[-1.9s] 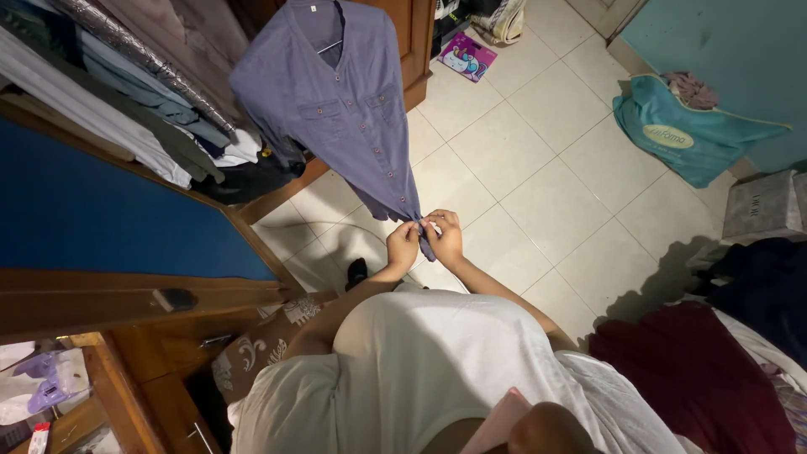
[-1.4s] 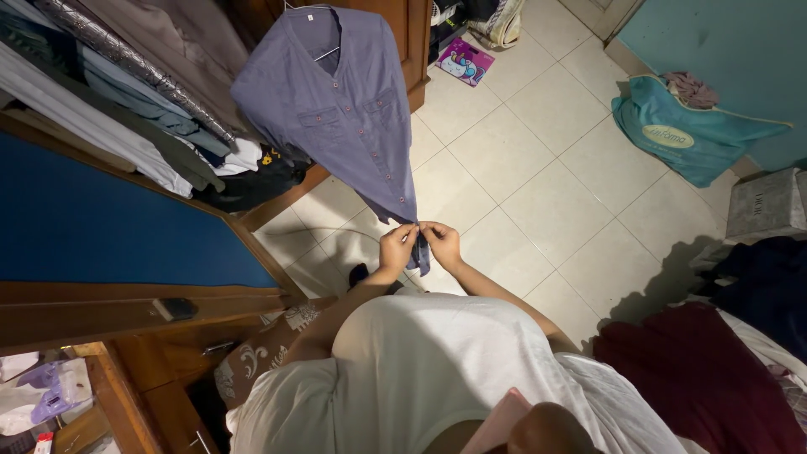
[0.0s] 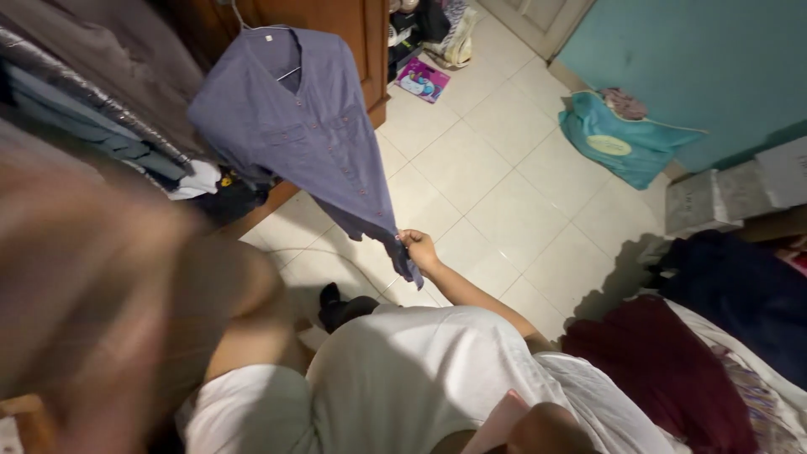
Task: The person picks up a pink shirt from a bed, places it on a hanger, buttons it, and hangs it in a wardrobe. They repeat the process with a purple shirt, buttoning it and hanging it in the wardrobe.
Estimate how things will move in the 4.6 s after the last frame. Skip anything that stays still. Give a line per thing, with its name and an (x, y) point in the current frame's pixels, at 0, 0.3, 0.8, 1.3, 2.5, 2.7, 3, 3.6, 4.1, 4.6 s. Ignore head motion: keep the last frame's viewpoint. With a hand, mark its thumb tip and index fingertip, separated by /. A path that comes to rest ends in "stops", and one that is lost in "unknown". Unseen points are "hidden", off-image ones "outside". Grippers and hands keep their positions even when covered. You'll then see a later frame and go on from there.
purple button-up shirt: (306, 130) (301, 133) (287, 132) (305, 129) stops
left hand: (316, 146)/(305, 136) (301, 155)/(291, 145) (276, 152)/(269, 143) (341, 183)/(341, 178) (394, 237)/(388, 226) (388, 235)/(386, 230) (387, 238)/(388, 234) (395, 244)/(389, 242) (395, 246)/(393, 243) (398, 247)/(398, 240)

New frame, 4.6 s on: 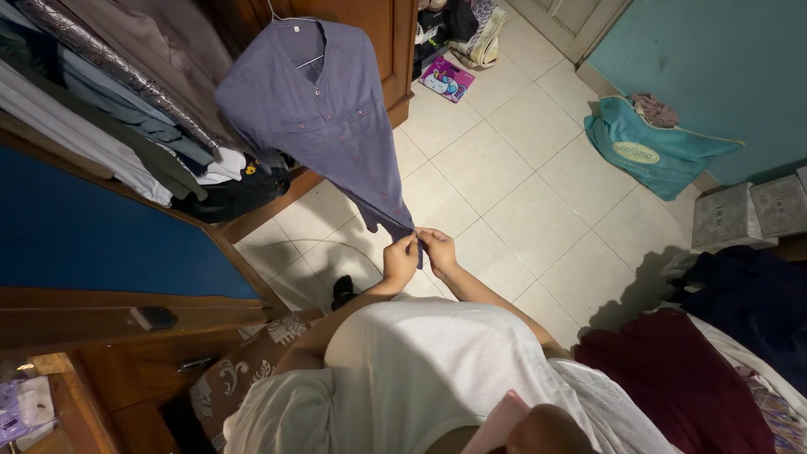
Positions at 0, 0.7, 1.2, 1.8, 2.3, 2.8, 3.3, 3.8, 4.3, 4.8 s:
purple button-up shirt: (328, 122) (328, 120) (325, 119) (320, 113) (308, 74) (314, 77) (300, 75) (272, 51) (227, 10) outside
thin metal wire hanger: (296, 42) (296, 42) (296, 42) (296, 42) (296, 42) (299, 36) (287, 27) outside outside hidden
left hand: (415, 240)/(414, 233) (415, 233)/(413, 224) (418, 220)/(415, 216) (391, 192)/(391, 186) (270, 82)/(259, 70) (273, 67)/(276, 63) (242, 47)/(245, 52) outside outside outside
right hand: (421, 233)/(417, 231) (421, 226)/(416, 231) (421, 219)/(415, 219) (404, 187)/(409, 177) (380, 139)/(381, 135) (315, 34)/(318, 23) (291, 15)/(298, 20) (321, 28)/(310, 18) outside outside

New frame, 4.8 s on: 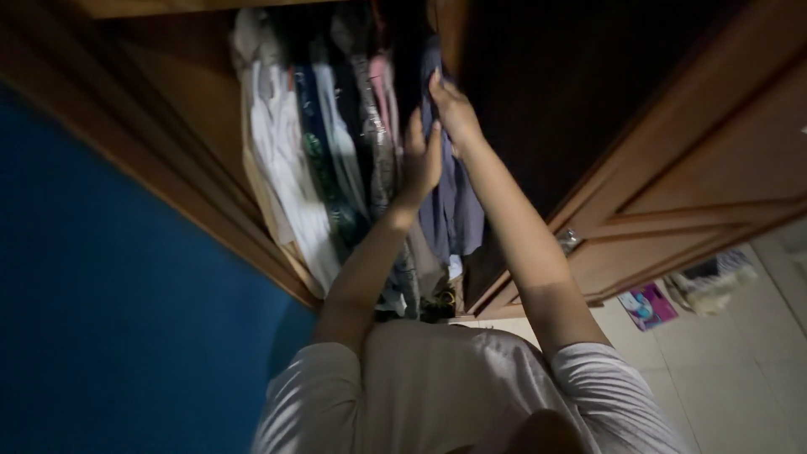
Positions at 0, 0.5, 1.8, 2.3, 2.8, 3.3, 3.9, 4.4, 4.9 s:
purple button-up shirt: (449, 189) (435, 163) (365, 207) (376, 179) hidden hidden hidden hidden hidden
left hand: (437, 125)/(426, 104) (414, 81)/(406, 49) (368, 201)/(342, 173) (426, 265)/(413, 247) (424, 383)/(409, 371) outside outside outside outside
right hand: (435, 74)/(425, 77) (385, 101)/(381, 107) (316, 128)/(310, 127) (415, 256)/(414, 256) (437, 334)/(435, 330) outside outside outside outside

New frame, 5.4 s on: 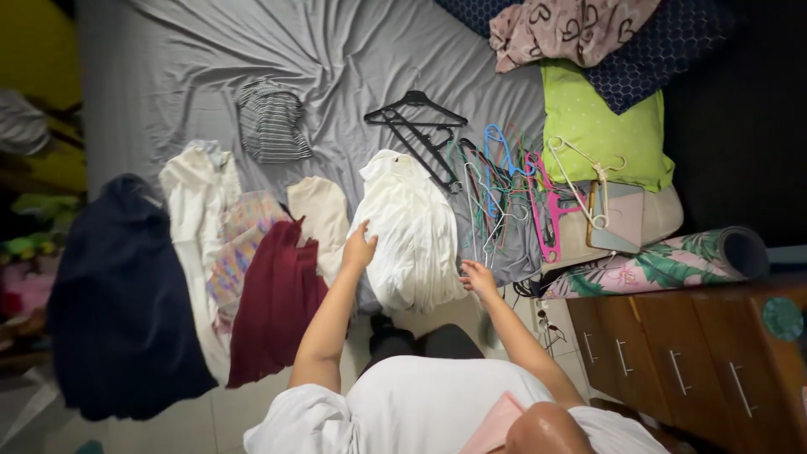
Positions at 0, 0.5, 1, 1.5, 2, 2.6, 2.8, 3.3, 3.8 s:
white shirt: (406, 232) (406, 222) (403, 232) (400, 233) (404, 226) (411, 205) (404, 213) (374, 283) (275, 452)
white wire hanger: (479, 214) (479, 214) (479, 214) (477, 220) (502, 182) (527, 105) (508, 103) (346, 237) (275, 409)
left hand: (376, 235)/(367, 217) (397, 186)/(391, 177) (398, 184)/(393, 185) (397, 180)/(390, 186) (389, 205)/(383, 186) (387, 178)/(376, 148) (377, 188)/(362, 152) (340, 268)/(333, 212) outside
right hand: (461, 260)/(459, 256) (460, 198)/(465, 195) (469, 198)/(483, 187) (489, 204)/(489, 201) (514, 187)/(514, 180) (551, 102)/(546, 102) (506, 95)/(504, 97) (354, 220)/(346, 221) (279, 378)/(266, 399)

